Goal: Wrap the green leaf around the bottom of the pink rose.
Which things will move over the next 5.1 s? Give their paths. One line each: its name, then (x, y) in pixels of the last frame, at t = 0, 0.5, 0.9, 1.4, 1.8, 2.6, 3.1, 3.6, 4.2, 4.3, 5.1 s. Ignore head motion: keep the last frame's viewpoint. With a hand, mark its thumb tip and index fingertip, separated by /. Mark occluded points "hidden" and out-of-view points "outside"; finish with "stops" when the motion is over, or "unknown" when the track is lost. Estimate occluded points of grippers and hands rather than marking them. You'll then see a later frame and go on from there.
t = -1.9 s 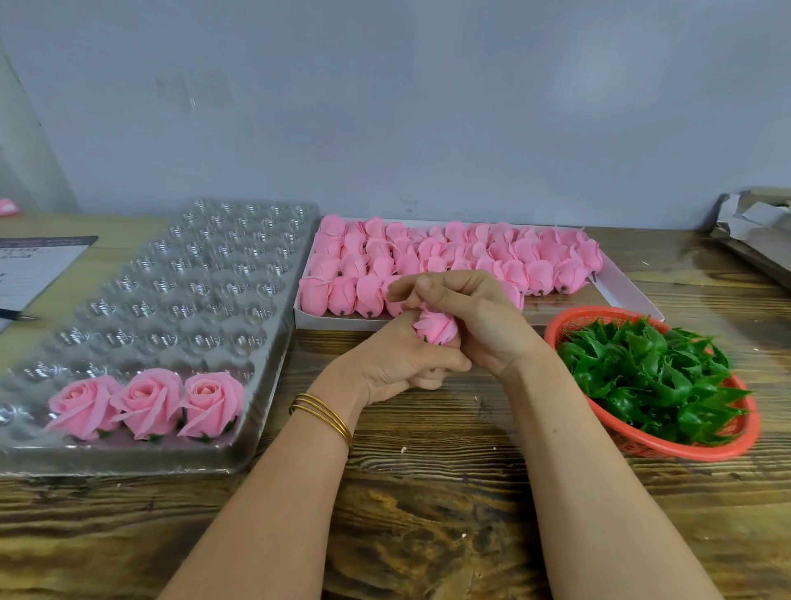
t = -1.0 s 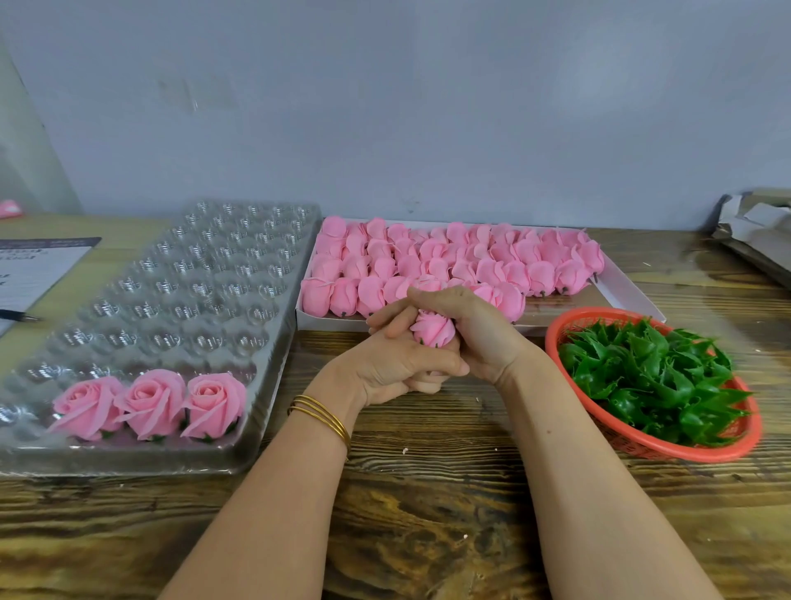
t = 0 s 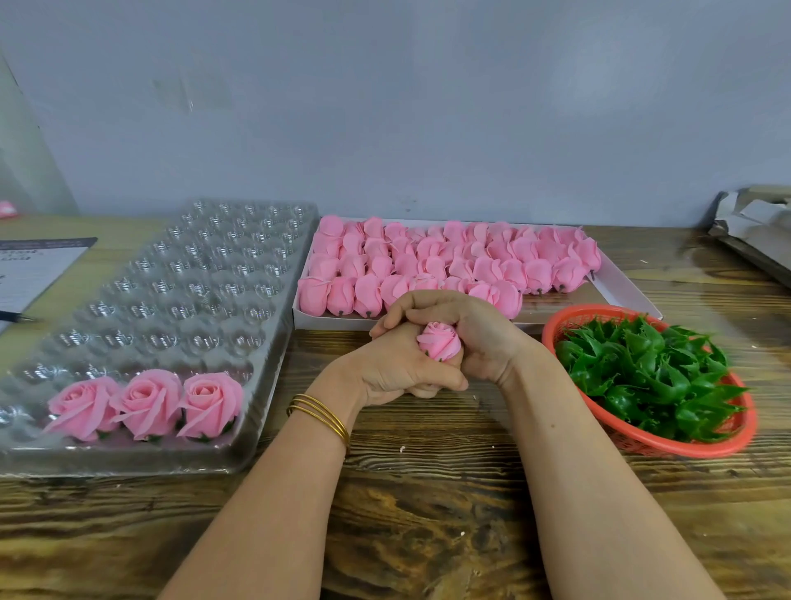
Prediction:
pink rose with green base: (439, 341) (438, 340) (432, 327) (421, 321) (418, 310) (406, 303) (406, 299) (377, 282) (375, 277) (376, 278) (382, 278)
left hand: (459, 390)/(439, 376) (458, 387)/(439, 373) (454, 367)/(438, 353) (454, 345)/(454, 321) (448, 341)/(442, 323) (441, 331)/(438, 320) (437, 328)/(424, 315) (425, 290)/(425, 296) (427, 269)/(419, 279) (427, 271)/(419, 283) (427, 284)/(415, 261)
right hand: (402, 322)/(386, 329) (396, 305)/(386, 317) (427, 267)/(410, 289) (396, 287)/(390, 295) (386, 306)/(382, 296) (404, 287)/(379, 286) (405, 302)/(381, 285) (430, 280)/(404, 265) (393, 306)/(371, 283) (392, 308)/(371, 288) (391, 311)/(383, 292)

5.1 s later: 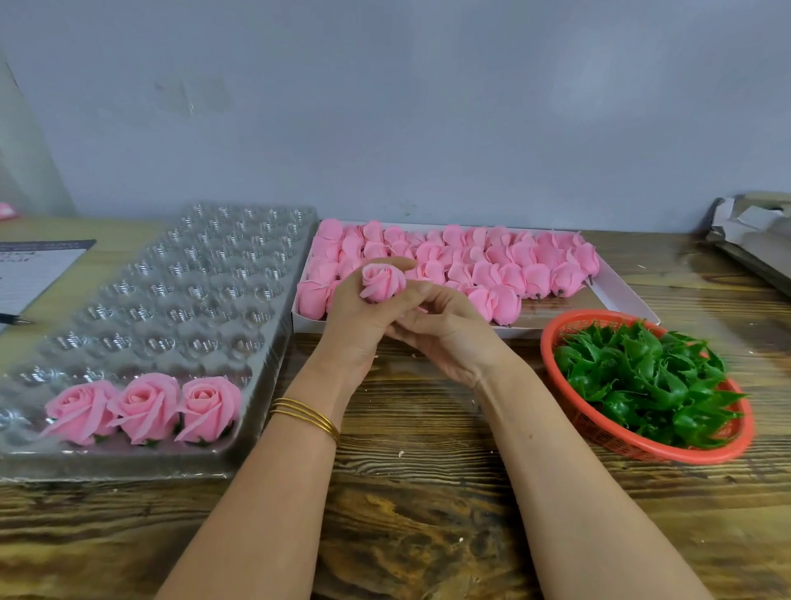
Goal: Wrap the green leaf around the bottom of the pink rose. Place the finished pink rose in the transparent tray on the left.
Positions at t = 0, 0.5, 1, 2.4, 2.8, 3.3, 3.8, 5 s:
left hand: (427, 289)/(415, 266) (416, 285)/(406, 252) (407, 291)/(404, 275) unknown
right hand: (390, 315)/(383, 297) (393, 312)/(379, 277) (408, 320)/(393, 285) unknown

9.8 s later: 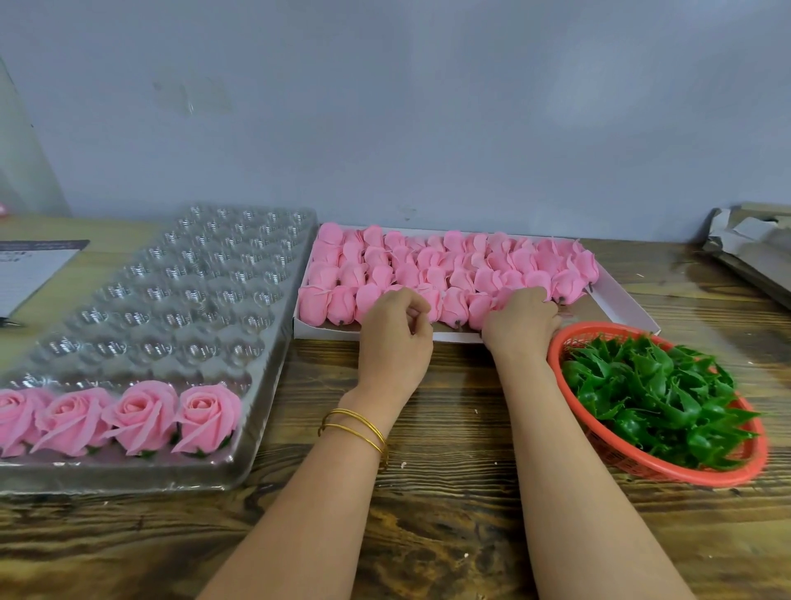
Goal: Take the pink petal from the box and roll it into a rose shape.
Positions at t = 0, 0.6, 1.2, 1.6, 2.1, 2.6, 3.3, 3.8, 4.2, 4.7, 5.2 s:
pink rose bud: (506, 303) (496, 283) (440, 269) (423, 290) (409, 291) (409, 285) (398, 292) (391, 292) (396, 296) (384, 291) (391, 290)
left hand: (419, 316)/(430, 312) (422, 317)/(434, 313) (455, 281)/(438, 297) (419, 281)/(441, 280) (424, 286)/(419, 278) (434, 299)/(408, 260) (441, 295)/(440, 286) (431, 301)/(431, 303) (435, 303)/(440, 298) (435, 289)/(429, 285) (430, 283)/(433, 285)
right hand: (501, 314)/(532, 293) (502, 298)/(539, 260) (431, 280)/(453, 249) (415, 300)/(429, 268) (400, 311)/(407, 284) (404, 314)/(408, 283) (407, 323)/(406, 286) (431, 315)/(409, 274) (424, 315)/(399, 286) (407, 336)/(410, 296) (396, 328)/(408, 277)

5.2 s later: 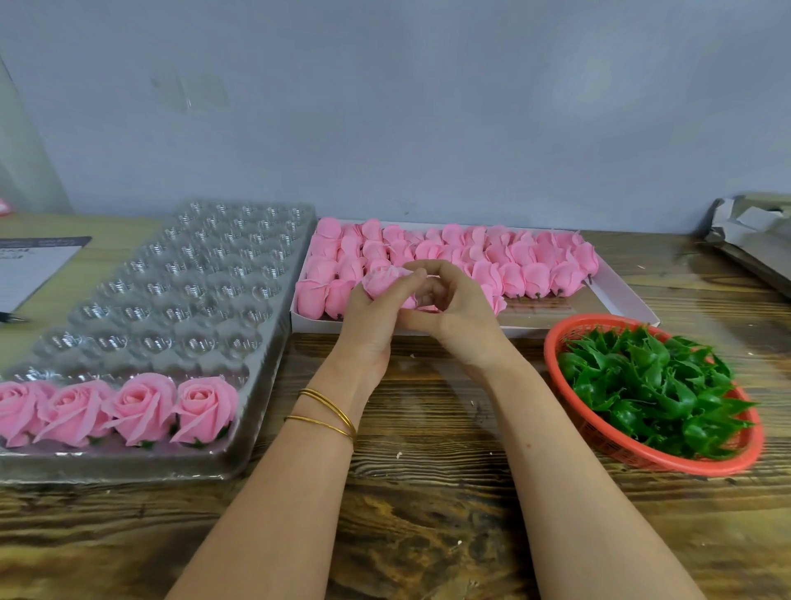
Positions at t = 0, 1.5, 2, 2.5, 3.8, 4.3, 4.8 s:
pink rose bud: (388, 283) (406, 301) (404, 299) (408, 301) (389, 284) (392, 286) (395, 291)
left hand: (425, 276)/(429, 278) (439, 301)/(446, 295) (435, 315)/(446, 292) (444, 327)/(438, 298) (426, 277)/(430, 279) (433, 280)/(436, 284) (434, 282)/(422, 296)
right hand: (392, 321)/(404, 270) (393, 300)/(400, 280) (399, 301)/(403, 279) (413, 315)/(404, 281) (415, 320)/(412, 276) (391, 329)/(409, 256) (431, 291)/(422, 259)

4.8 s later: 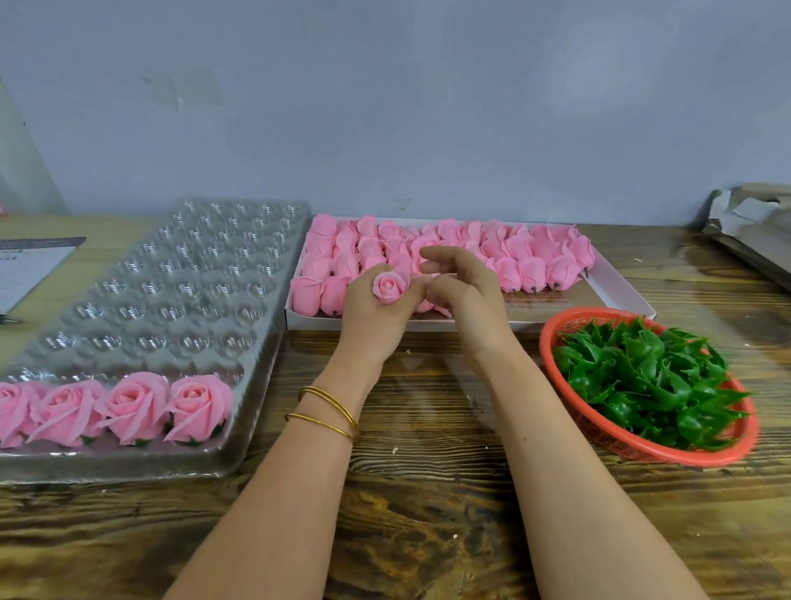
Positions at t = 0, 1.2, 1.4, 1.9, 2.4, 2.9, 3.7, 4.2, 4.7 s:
left hand: (429, 277)/(417, 292) (421, 273)/(404, 268) (420, 270)/(407, 265) (428, 275)/(414, 267) (416, 266)/(409, 262) (423, 274)/(413, 268) (418, 269)/(415, 264) (424, 270)/(415, 266) (412, 266)/(412, 264)
right hand: (425, 287)/(416, 254) (396, 334)/(389, 280) (377, 328)/(387, 274) (387, 325)/(401, 260) (381, 327)/(395, 256) (396, 330)/(394, 265) (390, 325)/(387, 267) (386, 325)/(392, 264) (383, 330)/(387, 264)

